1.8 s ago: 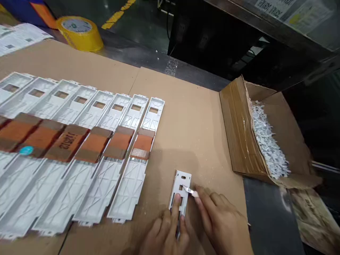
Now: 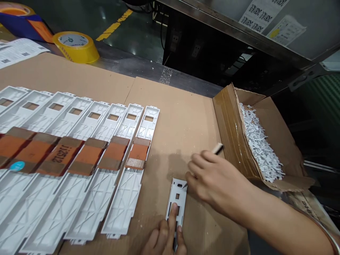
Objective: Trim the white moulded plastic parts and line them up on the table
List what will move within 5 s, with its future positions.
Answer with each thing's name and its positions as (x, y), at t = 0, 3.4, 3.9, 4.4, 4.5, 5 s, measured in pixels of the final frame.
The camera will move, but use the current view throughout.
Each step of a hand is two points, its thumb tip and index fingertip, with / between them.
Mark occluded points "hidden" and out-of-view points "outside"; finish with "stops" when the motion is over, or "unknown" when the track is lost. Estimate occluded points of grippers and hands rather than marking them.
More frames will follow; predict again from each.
craft knife with cream handle: (212, 153) (209, 185) stops

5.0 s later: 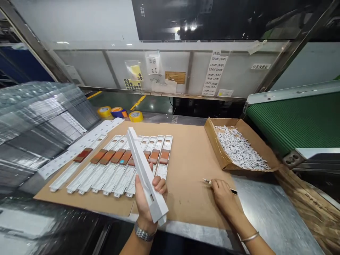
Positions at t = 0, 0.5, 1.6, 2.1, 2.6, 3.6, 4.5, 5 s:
craft knife with cream handle: (214, 183) (179, 245) (173, 247) (173, 247) outside (191, 224) (217, 226) (223, 228)
long white plastic part with square window: (146, 175) (141, 186) (151, 188) (152, 188) (154, 186) (147, 185) (166, 200) (141, 228)
left hand: (142, 175)/(152, 167) (137, 184)/(147, 176) (143, 186)/(154, 178) (145, 185)/(156, 178) (147, 184)/(160, 176) (164, 192)/(161, 186) (165, 204)/(166, 200) unknown
right hand: (216, 186)/(209, 183) (178, 252)/outside (176, 247)/outside (176, 248)/outside outside (198, 236)/(194, 219) (215, 229)/(214, 208) (212, 229)/(214, 229)

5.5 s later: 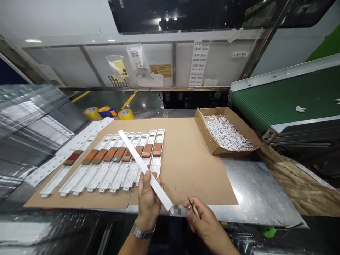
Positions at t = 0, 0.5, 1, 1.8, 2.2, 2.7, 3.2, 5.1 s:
craft knife with cream handle: (192, 207) (181, 220) (180, 215) (174, 231) (193, 214) (181, 206) (182, 205) (201, 196)
long white plastic part with square window: (146, 171) (148, 171) (150, 171) (151, 168) (144, 173) (137, 172) (138, 171) (156, 173)
left hand: (151, 169)/(151, 166) (152, 169)/(153, 165) (155, 170)/(154, 166) (152, 169)/(155, 169) (152, 171)/(143, 171) (154, 171)/(142, 171) (157, 171)/(142, 170) (164, 174)/(156, 170)
right hand: (187, 209)/(183, 207) (185, 221)/(183, 231) (182, 216)/(186, 233) (177, 227)/(182, 245) (194, 220)/(186, 201) (185, 216)/(184, 196) (184, 215)/(184, 195) (202, 203)/(200, 187)

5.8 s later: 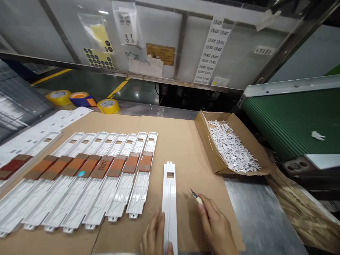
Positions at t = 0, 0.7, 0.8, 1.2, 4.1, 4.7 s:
craft knife with cream handle: (199, 200) (184, 186) (183, 185) (181, 184) (184, 189) (182, 185)
long white plastic part with square window: (160, 211) (172, 204) (172, 204) (172, 202) hidden (173, 202)
right hand: (202, 205)/(198, 195) (186, 185)/(188, 191) (186, 184)/(188, 191) (184, 183)/(186, 189) (182, 186)/(179, 185) (182, 183)/(187, 190)

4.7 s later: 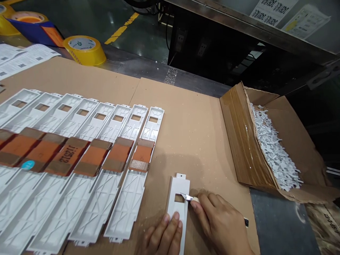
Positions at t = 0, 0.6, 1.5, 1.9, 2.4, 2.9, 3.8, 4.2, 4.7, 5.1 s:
craft knife with cream handle: (194, 200) (194, 199) (195, 189) (208, 175) (191, 205) (191, 216) (196, 201) (195, 200) (194, 199) (196, 194)
right hand: (196, 201)/(200, 207) (197, 199)/(201, 205) (196, 190)/(204, 192) (194, 185)/(203, 182) (191, 201)/(183, 185) (192, 205)/(183, 191) (201, 204)/(201, 209) (200, 202)/(199, 207) (200, 202)/(199, 203) (199, 195)/(203, 199)

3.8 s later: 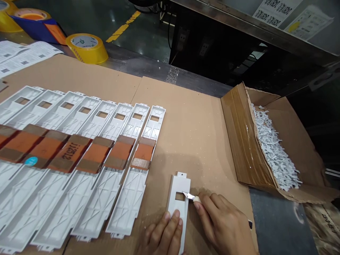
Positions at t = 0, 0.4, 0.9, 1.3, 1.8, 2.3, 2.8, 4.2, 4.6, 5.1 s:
craft knife with cream handle: (196, 199) (196, 198) (195, 197) (196, 193) (208, 172) (194, 203) (195, 213) (195, 202) (195, 200) (196, 196)
right hand: (201, 202)/(201, 207) (201, 200)/(199, 205) (200, 200)/(200, 202) (199, 194)/(203, 198) (199, 179)/(201, 183) (193, 199)/(186, 184) (192, 203)/(186, 195) (198, 206)/(200, 208) (199, 204)/(201, 201) (200, 196)/(202, 198)

